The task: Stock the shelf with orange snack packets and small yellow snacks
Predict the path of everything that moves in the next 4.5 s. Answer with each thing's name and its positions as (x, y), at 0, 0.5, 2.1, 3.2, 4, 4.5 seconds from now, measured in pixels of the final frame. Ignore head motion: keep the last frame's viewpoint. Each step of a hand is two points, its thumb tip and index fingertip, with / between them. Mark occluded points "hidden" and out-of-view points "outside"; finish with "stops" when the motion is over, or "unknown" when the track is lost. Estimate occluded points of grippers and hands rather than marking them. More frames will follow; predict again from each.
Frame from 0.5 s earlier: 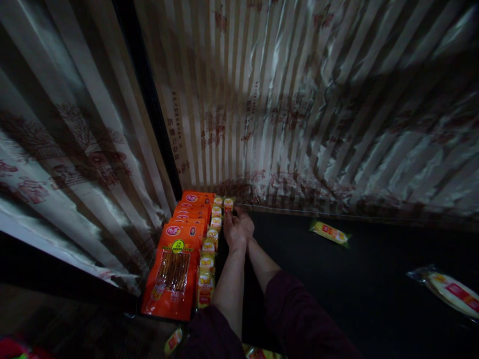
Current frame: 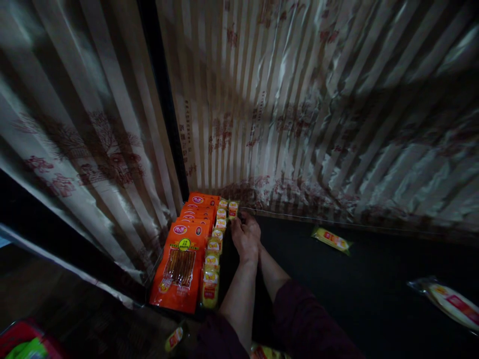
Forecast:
row of orange snack packets: (186, 251) (186, 251) (196, 242) stops

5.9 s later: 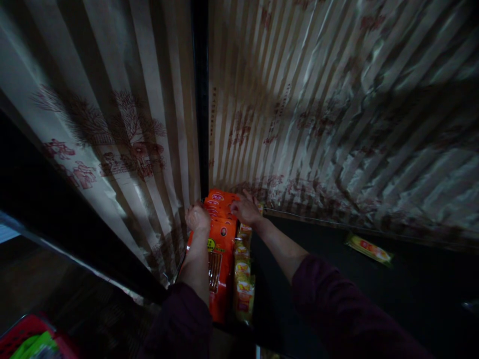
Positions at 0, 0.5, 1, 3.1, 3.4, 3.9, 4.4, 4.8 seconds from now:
row of orange snack packets: (217, 247) (217, 248) (216, 248) (212, 250) (212, 249) (212, 249) (207, 248) (207, 248)
left hand: (199, 209)/(201, 207) (201, 212)/(200, 212) (200, 212)/(199, 213) (211, 230)/(216, 228) (213, 230)/(214, 226) (210, 228)/(211, 219) (218, 238)/(222, 231) (284, 318)/(295, 303)
right hand: (234, 212)/(232, 211) (230, 217)/(230, 217) (231, 214)/(229, 215) (229, 224)/(229, 226) (229, 223)/(228, 225) (228, 217)/(227, 217) (277, 239)/(264, 234) (302, 301)/(283, 284)

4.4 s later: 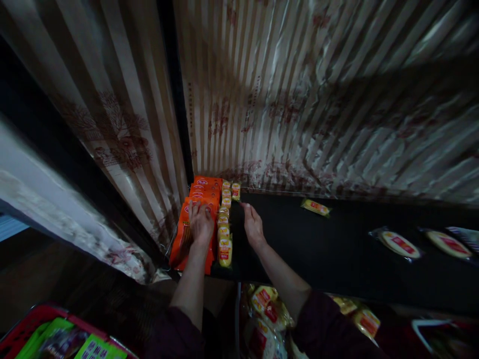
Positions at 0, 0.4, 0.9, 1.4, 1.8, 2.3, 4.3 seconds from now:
left hand: (204, 211)/(207, 206) (250, 251)/(258, 242) (270, 319)/(274, 309) (264, 314)/(261, 295) (264, 313)/(261, 296) (262, 315)/(262, 295) (295, 304)/(281, 285)
right hand: (248, 205)/(240, 204) (262, 239)/(252, 234) (288, 308)/(273, 298) (279, 310)/(271, 294) (271, 307)/(272, 285) (271, 307)/(268, 294) (344, 305)/(341, 300)

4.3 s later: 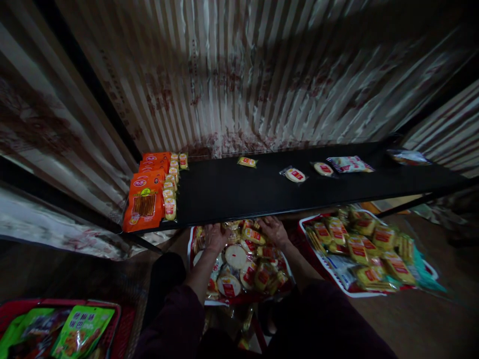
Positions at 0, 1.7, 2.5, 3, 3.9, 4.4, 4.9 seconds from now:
small yellow snack packet: hidden hidden hidden (204, 251) (196, 249) (197, 245) (198, 243)
left hand: (228, 230)/(221, 221) (229, 249)/(224, 234) (198, 251)/(199, 239) (201, 260)/(201, 244) (194, 259)/(200, 258) (196, 266)/(200, 261) (196, 259)/(198, 247)

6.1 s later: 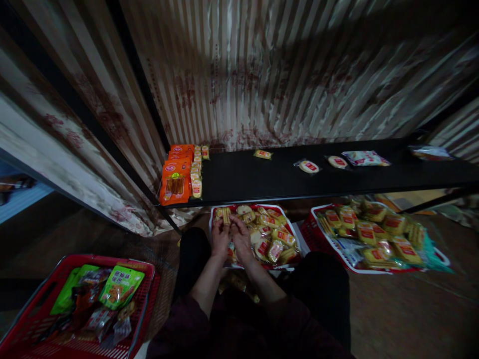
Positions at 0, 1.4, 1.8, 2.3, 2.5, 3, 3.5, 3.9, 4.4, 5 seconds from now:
small yellow snack packet: (226, 216) (226, 218) (225, 219) (226, 219) (227, 220) (228, 219) (229, 217) (230, 216) (227, 202) (221, 181)
left hand: (228, 223)/(227, 219) (225, 225)/(225, 222) (225, 226)/(226, 224) (227, 227)/(222, 222) (227, 227)/(223, 221) (228, 227)/(223, 223) (228, 225)/(226, 221) (227, 227)/(227, 220) (224, 214)/(225, 205) (221, 192)/(219, 184)
right hand: (233, 225)/(230, 217) (231, 226)/(228, 218) (229, 226)/(228, 220) (232, 227)/(230, 222) (233, 228)/(231, 221) (234, 228)/(233, 221) (231, 224)/(232, 220) (231, 223)/(232, 220) (231, 208)/(231, 205) (225, 188)/(225, 185)

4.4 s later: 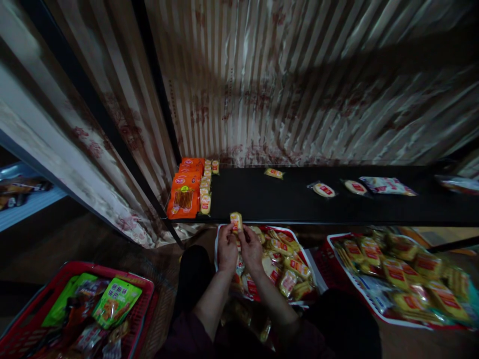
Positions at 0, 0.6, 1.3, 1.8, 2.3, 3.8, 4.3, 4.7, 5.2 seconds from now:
small yellow snack packet: (237, 222) (231, 198) (224, 184) (222, 177) (220, 172) (217, 168) stops
left hand: (233, 236)/(234, 226) (230, 211)/(229, 202) (228, 192)/(226, 187) (224, 183)/(224, 180) (222, 176)/(223, 175) unknown
right hand: (241, 230)/(241, 226) (235, 207)/(234, 203) (228, 192)/(228, 188) (226, 185)/(226, 181) (223, 179)/(224, 175) (218, 175)/(216, 174) (221, 178)/(218, 173) (225, 183)/(222, 179) (239, 207)/(234, 202)

